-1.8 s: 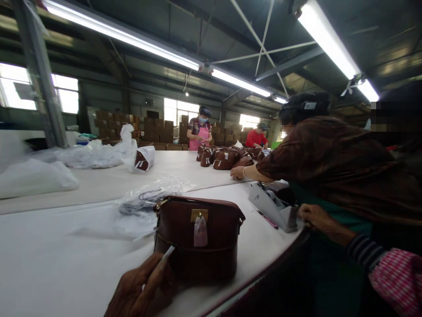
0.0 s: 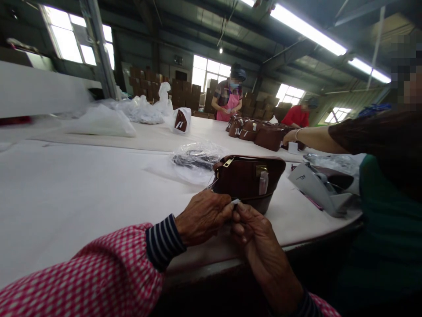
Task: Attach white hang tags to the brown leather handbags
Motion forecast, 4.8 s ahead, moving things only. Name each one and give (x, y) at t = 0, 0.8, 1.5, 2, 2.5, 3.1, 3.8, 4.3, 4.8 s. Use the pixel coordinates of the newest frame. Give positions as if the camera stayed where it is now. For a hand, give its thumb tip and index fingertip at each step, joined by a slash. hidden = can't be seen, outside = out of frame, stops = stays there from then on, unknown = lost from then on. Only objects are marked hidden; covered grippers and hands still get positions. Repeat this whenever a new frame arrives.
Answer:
left hand: (237, 204)/(228, 222) (239, 207)/(229, 221) (242, 203)/(236, 225) (240, 203)/(237, 224) (237, 207)/(232, 222) (238, 206)/(237, 226) (223, 209)/(222, 220) (217, 211)/(223, 219) (235, 217)/(231, 225)
right hand: (240, 204)/(237, 212) (237, 201)/(235, 212) (241, 205)/(238, 210) (238, 206)/(237, 211) (256, 210)/(241, 213) (257, 211)/(253, 217) (242, 196)/(240, 217) (235, 198)/(235, 212) (236, 197)/(231, 211)

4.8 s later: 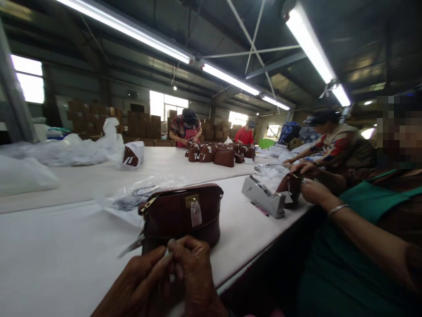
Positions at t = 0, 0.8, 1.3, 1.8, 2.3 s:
brown leather handbag with gold clasp: (183, 218) (183, 218) (183, 218) (187, 226) (193, 238)
small white paper tag: (168, 252) (166, 255) (167, 264) (164, 251) (152, 249)
left hand: (168, 273)/(169, 283) (161, 273)/(149, 298) (145, 267)/(137, 278) (161, 256)/(165, 264) (147, 255)/(150, 266)
right hand: (167, 246)/(167, 264) (226, 231)/(225, 228) (219, 214)/(223, 201) (201, 201)/(199, 191) (198, 216)/(209, 217)

